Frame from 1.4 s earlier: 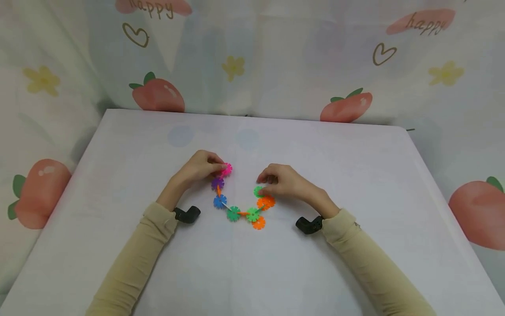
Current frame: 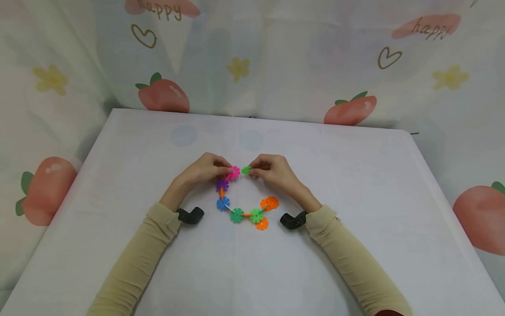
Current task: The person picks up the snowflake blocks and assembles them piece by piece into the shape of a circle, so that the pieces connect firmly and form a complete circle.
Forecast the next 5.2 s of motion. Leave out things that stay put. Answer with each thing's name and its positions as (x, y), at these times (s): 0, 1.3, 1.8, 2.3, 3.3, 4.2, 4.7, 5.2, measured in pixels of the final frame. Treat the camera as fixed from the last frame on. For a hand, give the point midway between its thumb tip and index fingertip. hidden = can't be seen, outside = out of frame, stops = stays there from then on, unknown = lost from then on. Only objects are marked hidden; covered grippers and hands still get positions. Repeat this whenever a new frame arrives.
multicolored snowflake block chain: (223, 204) (224, 206) (223, 199) (224, 194) (232, 210) (231, 211) (231, 211) (227, 213)
light green snowflake block: (246, 170) (241, 171) (236, 161) (228, 158) (237, 175) stops
orange snowflake block: (273, 203) (273, 203) (273, 203) (273, 203) (274, 179) (246, 172) stops
left hand: (242, 171) (242, 172) (234, 165) (227, 164) (236, 176) stops
right hand: (259, 171) (254, 172) (255, 160) (277, 176) (285, 178) (256, 169) stops

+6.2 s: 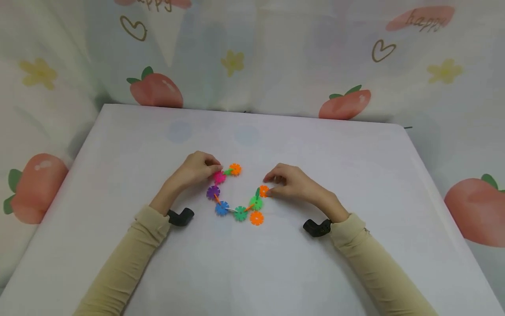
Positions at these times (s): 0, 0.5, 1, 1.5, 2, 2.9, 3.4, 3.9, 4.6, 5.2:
multicolored snowflake block chain: (222, 208) (222, 209) (222, 209) (223, 210) (223, 211) (227, 209) (230, 211) stops
light green snowflake block: (228, 172) (229, 172) (228, 173) (226, 171) (225, 171) (220, 170) (217, 173) (217, 175) stops
orange snowflake block: (235, 169) (236, 171) (236, 170) (234, 168) (232, 166) (225, 164) (221, 167) (222, 168) (225, 170) (225, 171)
orange snowflake block: (264, 190) (265, 188) (258, 174) (245, 167) (241, 166) (232, 161) (228, 163) (228, 164) (231, 165) (232, 167)
orange snowflake block: (256, 218) (256, 218) (256, 218) (256, 218) (256, 218) (256, 218) (257, 217) (261, 220) (253, 165) (242, 164)
left hand: (232, 169) (243, 167) (241, 167) (239, 166) (237, 165) (233, 162) (228, 166) (230, 166) (233, 166) (234, 168)
right hand: (275, 187) (277, 188) (273, 175) (259, 169) (257, 167) (273, 177) (271, 216) (274, 220) (264, 170) (255, 168)

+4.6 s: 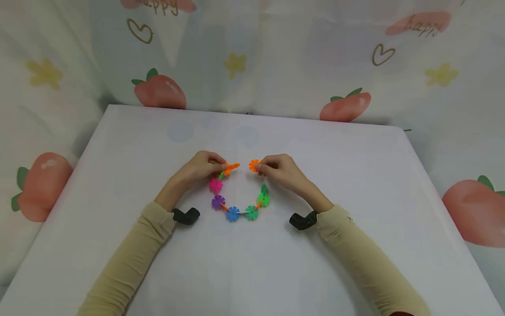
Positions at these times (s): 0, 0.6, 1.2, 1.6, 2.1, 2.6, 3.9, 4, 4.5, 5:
multicolored snowflake block chain: (233, 213) (233, 214) (236, 215) (236, 215) (237, 215) (242, 210) (250, 208) (251, 209) (252, 210) (255, 211)
light green snowflake block: (221, 176) (222, 177) (223, 179) (220, 179) (222, 180) (223, 180) (226, 180) (227, 181) (228, 184) (228, 187)
orange snowflake block: (255, 166) (244, 165) (243, 167) (241, 168) (244, 171) (244, 166) (248, 167) stops
left hand: (236, 167) (236, 168) (238, 170) (235, 170) (248, 167) (250, 165) (255, 164) stops
right hand: (266, 171) (257, 168) (256, 170) (274, 185) (272, 189) (263, 173) stops

